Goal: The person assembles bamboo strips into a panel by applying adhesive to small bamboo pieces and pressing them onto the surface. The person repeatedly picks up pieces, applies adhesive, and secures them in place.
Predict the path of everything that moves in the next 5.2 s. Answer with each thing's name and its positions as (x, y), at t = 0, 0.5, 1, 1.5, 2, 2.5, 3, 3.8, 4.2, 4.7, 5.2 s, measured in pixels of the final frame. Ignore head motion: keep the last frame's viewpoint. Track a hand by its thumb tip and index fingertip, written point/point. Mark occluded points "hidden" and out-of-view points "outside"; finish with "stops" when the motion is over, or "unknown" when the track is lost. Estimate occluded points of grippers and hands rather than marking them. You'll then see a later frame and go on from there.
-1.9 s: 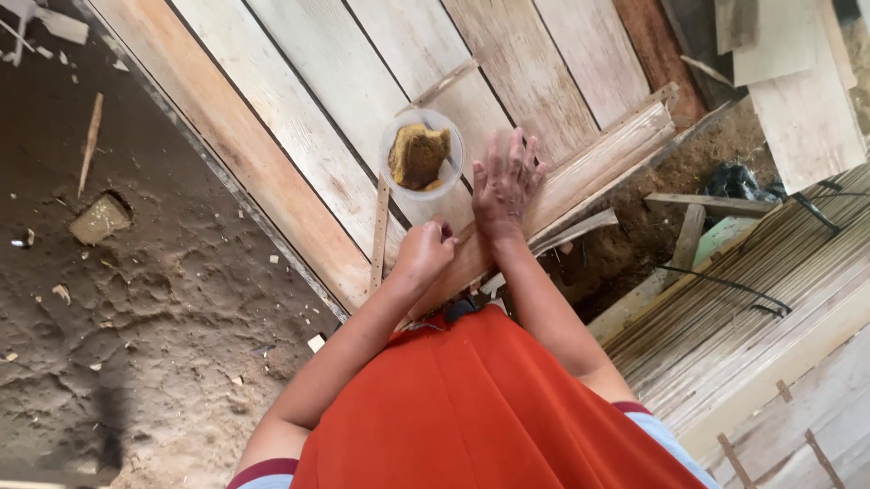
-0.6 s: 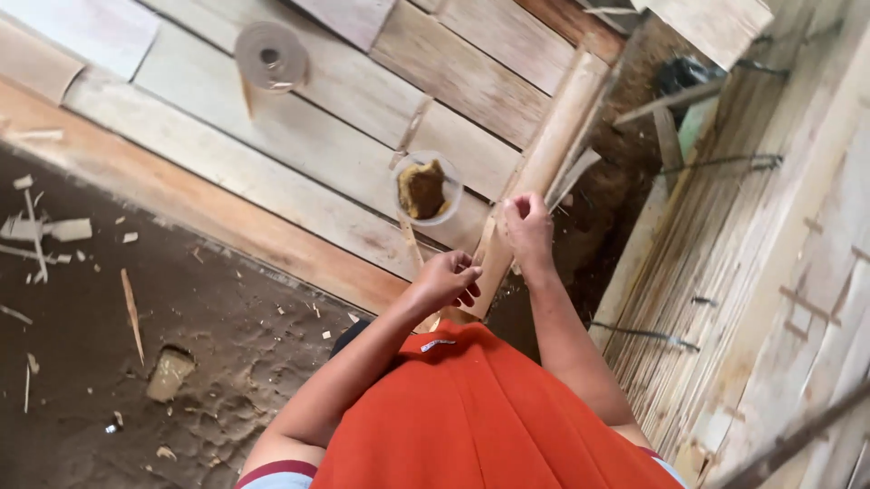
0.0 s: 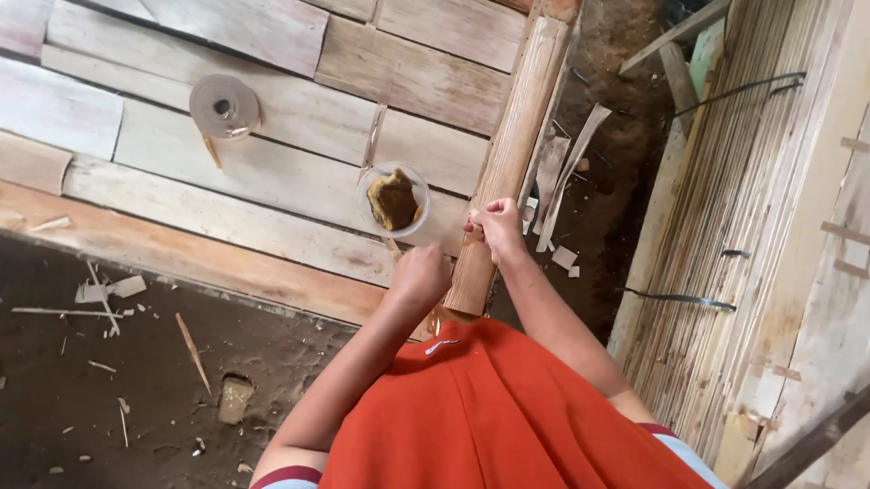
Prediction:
strip of brown paper tape: (469, 228) (470, 235) (467, 239) (458, 253) (456, 264) (462, 241) (464, 248) (466, 240) (460, 239) (457, 254) (452, 269)
left hand: (446, 260)/(437, 268) (478, 219)/(492, 187) (475, 212)/(487, 185) (477, 213)/(486, 182) (475, 212)/(485, 183) (477, 202)/(488, 185) (475, 194)/(483, 190) (478, 201)/(488, 190) (473, 198)/(490, 184) (470, 208)/(487, 185) (478, 210)/(489, 183)
right hand: (475, 217)/(491, 206) (477, 218)/(476, 219) (471, 226)/(469, 229) (463, 241)/(461, 256) (457, 272)/(460, 271) (426, 273)/(412, 247) (383, 230)/(380, 220) (478, 213)/(470, 223) (468, 231)/(465, 233) (460, 262)/(454, 270) (447, 281)/(443, 286)

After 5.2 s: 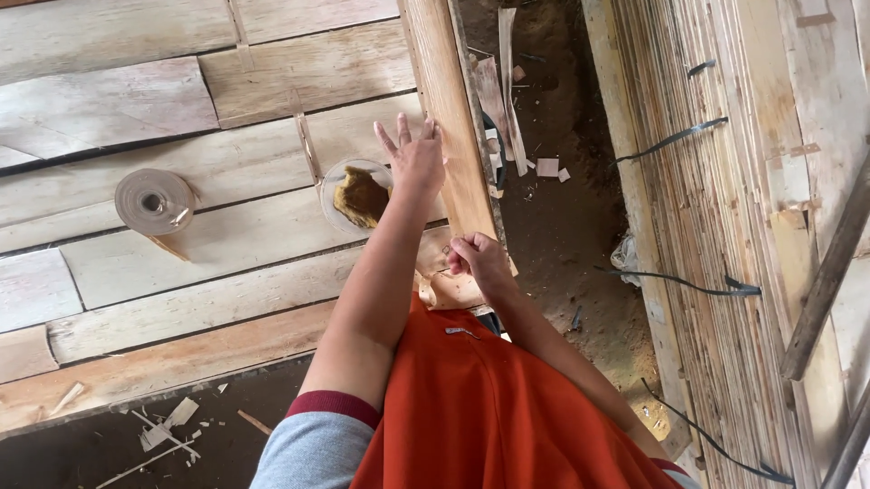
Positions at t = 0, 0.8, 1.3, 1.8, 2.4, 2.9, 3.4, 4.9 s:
strip of brown paper tape: (449, 228) (454, 243) (455, 244) (456, 242) (457, 244) (453, 259) (456, 254) hidden
left hand: (442, 160)/(437, 129) (441, 164)/(437, 129) (429, 163)/(437, 131) (449, 169)/(457, 123) (469, 142)/(470, 106) (480, 167)/(480, 132) (469, 174)/(485, 139) (446, 252)/(448, 226)
right hand: (450, 240)/(449, 247) (456, 259)/(458, 272) (460, 263)/(459, 275) (458, 267)/(456, 278) (458, 261)/(453, 272) (451, 257)/(450, 273) (460, 260)/(457, 269) (359, 255)/(350, 220)

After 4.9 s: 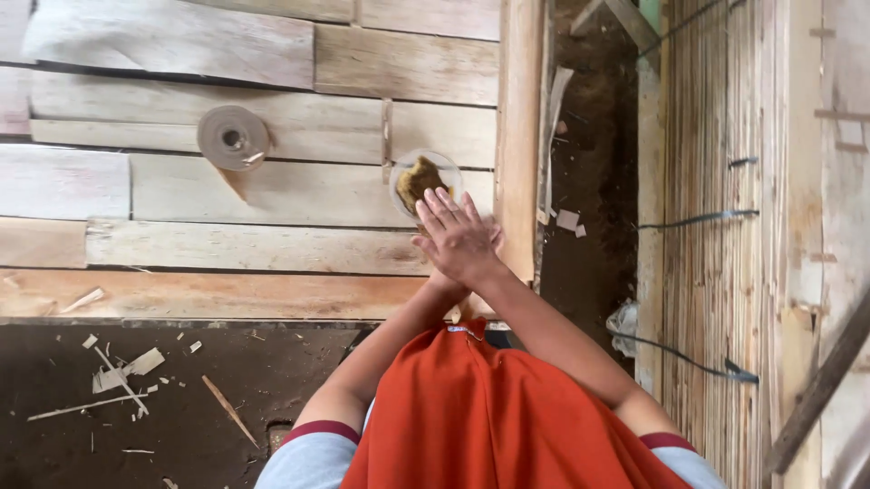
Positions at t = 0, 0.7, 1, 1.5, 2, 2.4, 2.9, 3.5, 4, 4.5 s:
strip of brown paper tape: hidden (487, 281) (476, 274) (481, 254) (474, 266) (468, 271) (464, 283) (467, 283) (470, 283) (477, 269)
left hand: (485, 261)/(494, 237) (486, 268)/(505, 236) (489, 266)/(503, 239) (482, 266)/(504, 240) (483, 266)/(505, 240) (499, 260)/(504, 239) (504, 258)/(503, 235) (505, 282)/(505, 238) (505, 300)/(507, 238) (496, 293)/(506, 239)
right hand: (415, 237)/(416, 203) (505, 247)/(510, 249) (494, 268)/(497, 265) (497, 270)/(498, 269) (498, 286)/(495, 291) (493, 289)/(491, 301) (489, 291)/(488, 306) (492, 294)/(491, 304) (495, 301)/(491, 309) (524, 277)/(517, 288)

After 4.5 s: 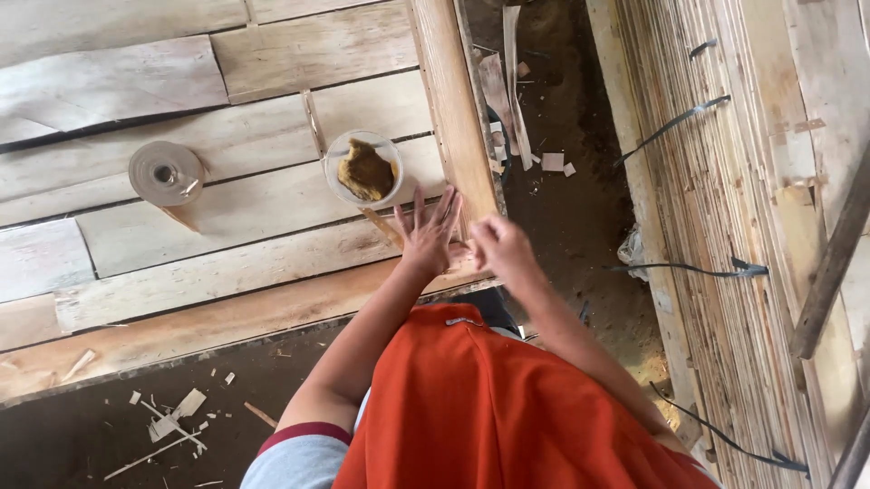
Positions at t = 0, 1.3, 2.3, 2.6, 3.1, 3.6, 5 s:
slim tan cutter: (383, 227) (510, 53) outside outside outside outside (462, 12)
left hand: (463, 253)/(458, 197) (465, 197)/(449, 162) outside outside outside outside (409, 18)/outside
right hand: (473, 230)/(470, 243) (471, 72)/(482, 49) outside outside outside outside (416, 54)/outside

